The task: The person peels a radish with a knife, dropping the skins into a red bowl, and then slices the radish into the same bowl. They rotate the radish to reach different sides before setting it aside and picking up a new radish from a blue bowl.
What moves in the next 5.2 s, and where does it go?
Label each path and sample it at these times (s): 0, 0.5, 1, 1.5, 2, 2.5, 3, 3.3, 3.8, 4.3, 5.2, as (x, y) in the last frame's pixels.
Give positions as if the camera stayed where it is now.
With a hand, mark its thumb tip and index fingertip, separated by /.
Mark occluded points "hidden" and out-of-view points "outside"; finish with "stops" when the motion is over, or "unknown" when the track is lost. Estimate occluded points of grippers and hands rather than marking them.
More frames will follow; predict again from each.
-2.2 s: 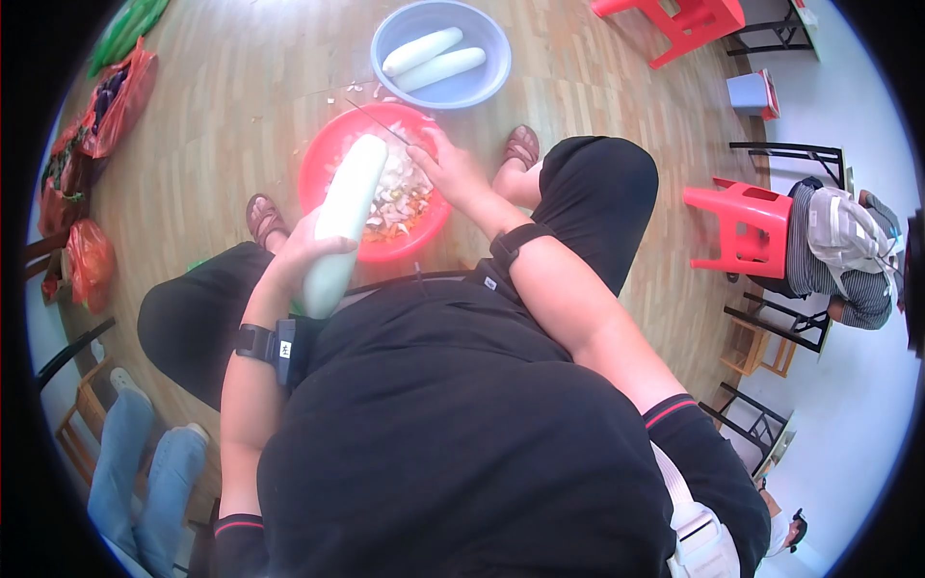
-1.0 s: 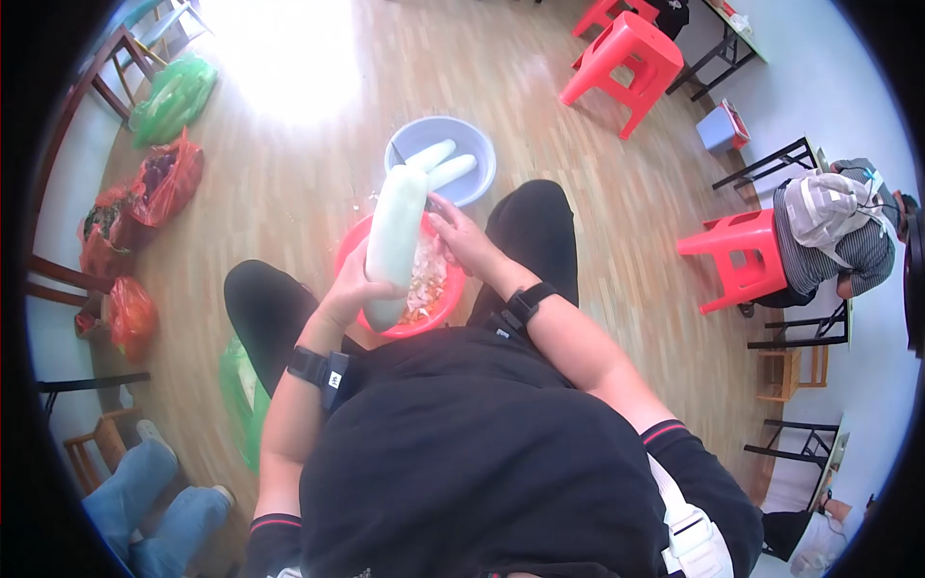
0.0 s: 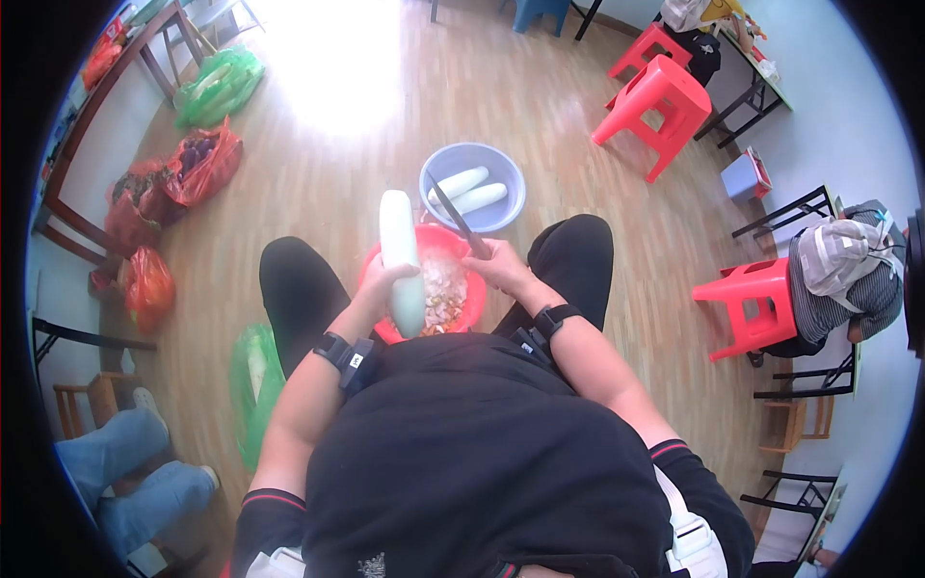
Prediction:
white radish: (400, 262) (407, 250) (405, 264) (414, 277) (416, 275) (400, 280) stops
kitchen knife: (460, 221) (463, 212) (437, 222) (429, 246) (432, 239) (419, 242) (414, 245) (416, 240) (431, 224) (425, 230) (397, 262)
left hand: (415, 269)/(412, 251) (402, 243)/(411, 239) (407, 253)/(423, 259) (416, 272)/(426, 276) (416, 263)/(427, 278) (399, 267)/(413, 283) (397, 282)/(407, 295) (397, 283)/(408, 293) (395, 287)/(408, 294) (399, 287)/(408, 292) (403, 280)/(408, 276)
right hand: (462, 261)/(468, 261) (468, 250)/(469, 254) (459, 246)/(466, 229) (450, 260)/(452, 252) (452, 256)/(454, 230) (440, 259)/(440, 231) (439, 260)/(438, 235) (437, 256)/(440, 228) (451, 242)/(462, 219) (444, 247)/(451, 221) (427, 276)/(426, 243)

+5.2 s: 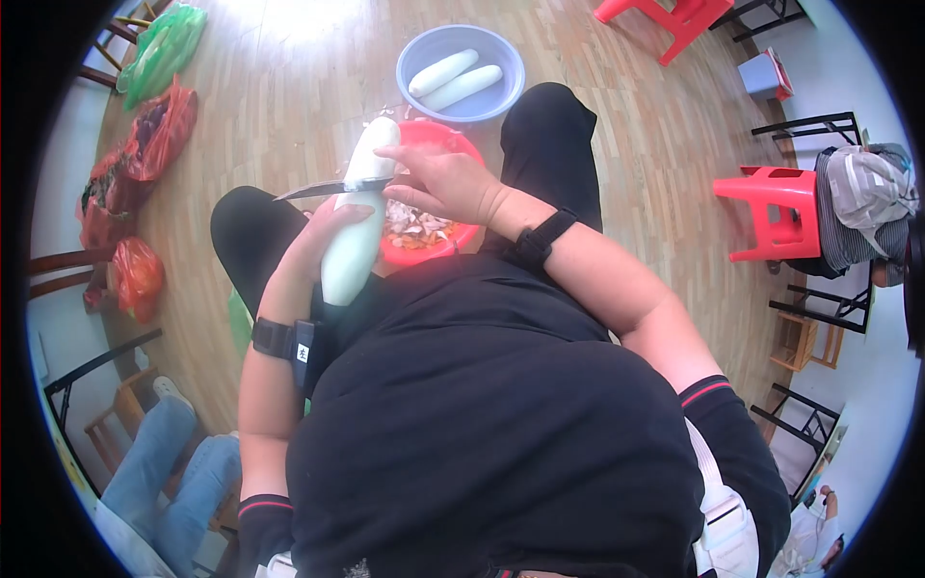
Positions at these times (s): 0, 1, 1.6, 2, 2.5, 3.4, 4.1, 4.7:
kitchen knife: (348, 186) (368, 167) (368, 161) (365, 168) (384, 140) (375, 157) (380, 149) (382, 141)
right hand: (388, 196)/(383, 154) (399, 182)/(398, 137) (401, 175)/(402, 132) (397, 182)/(394, 136) (413, 155)/(422, 120) (406, 171)/(409, 129) (412, 165)/(418, 121) (414, 157)/(418, 119)

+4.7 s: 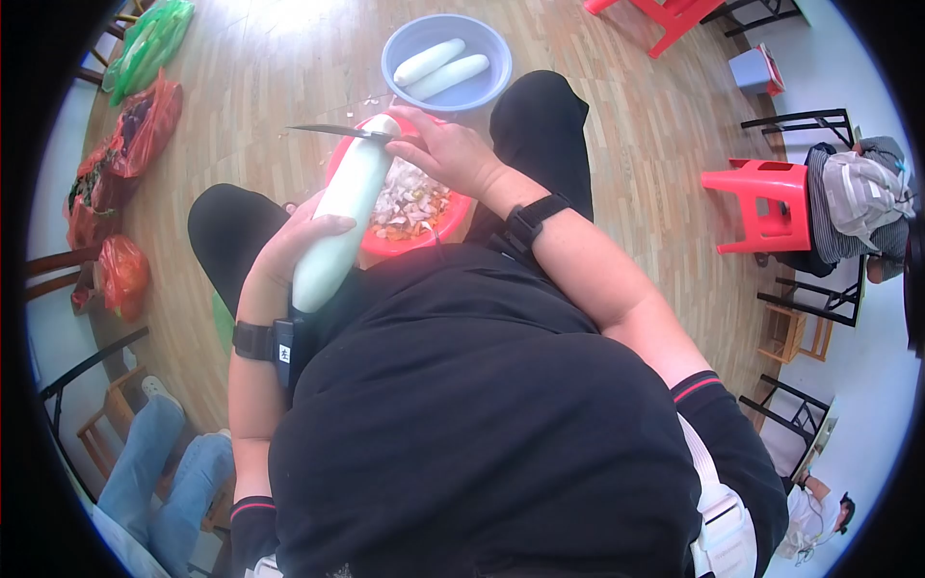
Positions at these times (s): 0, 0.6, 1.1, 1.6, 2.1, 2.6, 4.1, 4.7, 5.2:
kitchen knife: (358, 133) (366, 121) (371, 125) (386, 107) (339, 179) (349, 160) (380, 118) (352, 165) (354, 159)
left hand: (348, 216)/(358, 193) (349, 227)/(357, 198) (350, 221)/(357, 198) (348, 220)/(349, 194) (354, 202)/(354, 189) (354, 197)/(352, 181) (353, 203)/(353, 184) (359, 208)/(353, 190) (360, 209)/(353, 191)
right hand: (391, 149)/(396, 110) (397, 136)/(408, 106) (395, 139)/(407, 110) (407, 125)/(415, 111) (376, 184)/(372, 144) (380, 174)/(382, 129) (403, 136)/(424, 103) (381, 175)/(384, 132) (382, 173)/(389, 129)

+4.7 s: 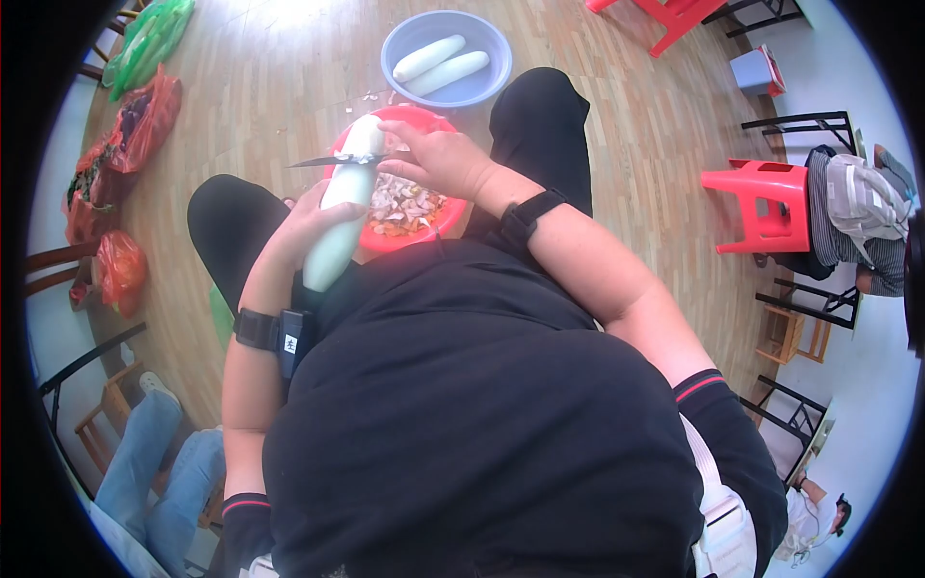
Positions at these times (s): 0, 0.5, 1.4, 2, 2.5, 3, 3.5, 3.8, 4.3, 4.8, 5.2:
white radish: (344, 204) (343, 204) (346, 204) (345, 205) (341, 209) (329, 220) (333, 221) (335, 209) (301, 181) (331, 167) (332, 166)
kitchen knife: (353, 160) (354, 155) (378, 117) (361, 130) (365, 129) (367, 121) (371, 112) (396, 97) (407, 108) (401, 120) (398, 126)
left hand: (360, 205)/(353, 186) (360, 206)/(353, 187) (356, 210)/(356, 187) (353, 215)/(354, 184) (347, 219)/(352, 190) (329, 226)/(337, 200) (326, 242)/(344, 208) (324, 237)/(338, 198) (304, 203)/(317, 176) (310, 157)/(349, 162) (306, 154)/(350, 151)
right hand: (382, 171)/(385, 127) (383, 169)/(391, 124) (400, 136)/(421, 100) (387, 147)/(397, 106) (392, 144)/(406, 106) (394, 139)/(405, 109) (392, 131)/(404, 100) (405, 118)/(409, 102) (415, 130)/(412, 108) (415, 143)/(404, 118) (413, 155)/(422, 157)

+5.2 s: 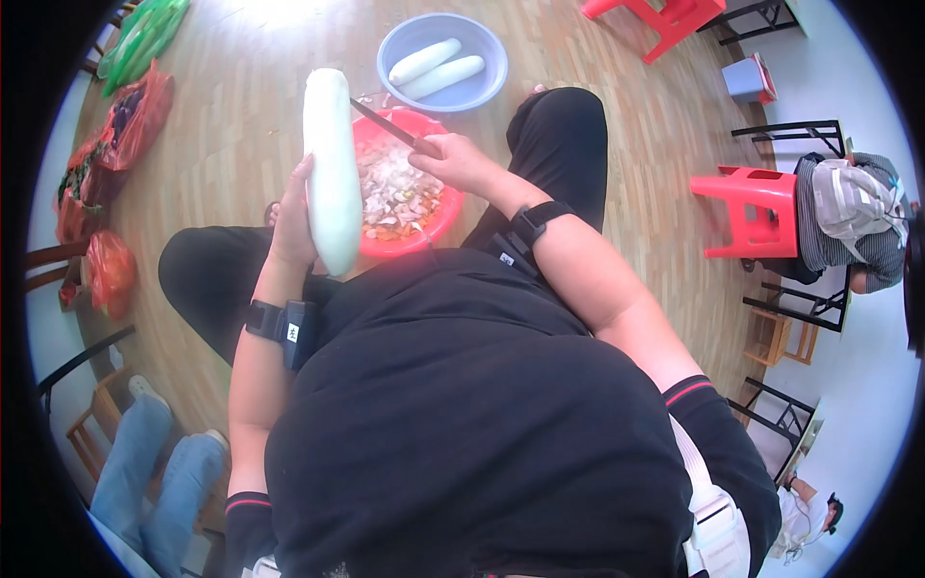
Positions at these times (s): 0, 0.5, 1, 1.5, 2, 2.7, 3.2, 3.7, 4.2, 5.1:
white radish: (331, 171) (301, 182) (304, 175) (319, 182) (337, 194) (340, 199) (342, 199) (344, 202) (347, 203) (346, 221)
kitchen knife: (396, 131) (416, 122) (432, 109) (406, 102) (335, 163) (344, 158) (340, 169) (342, 172) (353, 156) (379, 139)
left hand: (306, 158)/(349, 156) (289, 169)/(323, 160) (297, 155)/(330, 153) (323, 161)/(339, 158) (359, 183)/(360, 169) (358, 183)/(363, 174) (360, 189)/(365, 178) (364, 192)/(366, 179) (364, 191)/(369, 180) (361, 201)/(362, 197)
right hand: (411, 160)/(419, 163) (429, 163)/(432, 161) (446, 165)/(445, 162) (420, 154)/(421, 147) (371, 180)/(360, 143) (377, 174)/(379, 134) (374, 182)/(371, 141) (375, 182)/(375, 142) (386, 171)/(388, 129) (403, 152)/(413, 124)

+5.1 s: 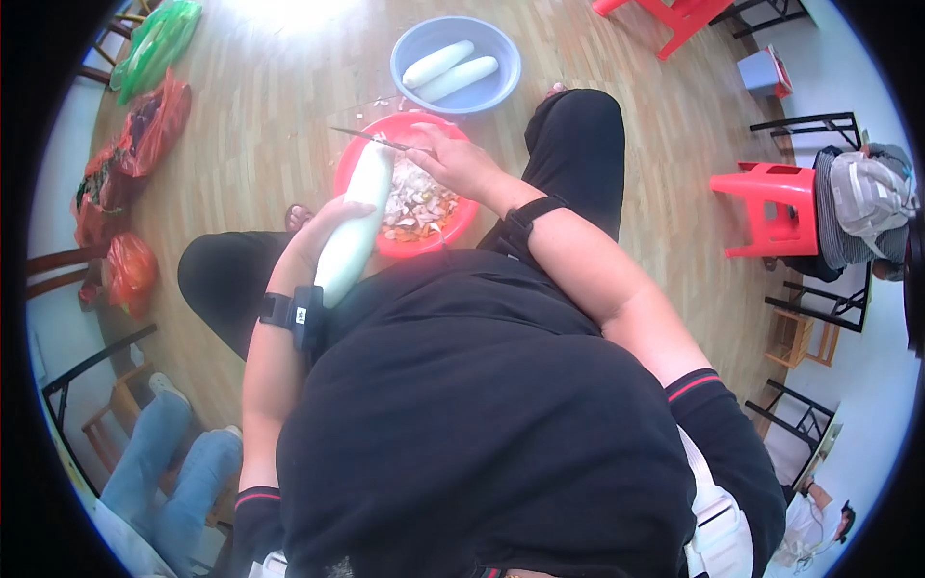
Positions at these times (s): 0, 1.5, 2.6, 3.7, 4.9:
kitchen knife: (386, 143) (361, 158) (363, 145) (345, 169) (358, 152)
left hand: (368, 205)/(371, 200) (347, 209)/(359, 208) (351, 214)/(362, 201) (360, 212)/(364, 192) (359, 214)/(359, 190)
right hand: (409, 156)/(421, 127) (392, 170)/(392, 132) (392, 160)/(391, 124) (378, 179)/(374, 137) (388, 165)/(389, 120)

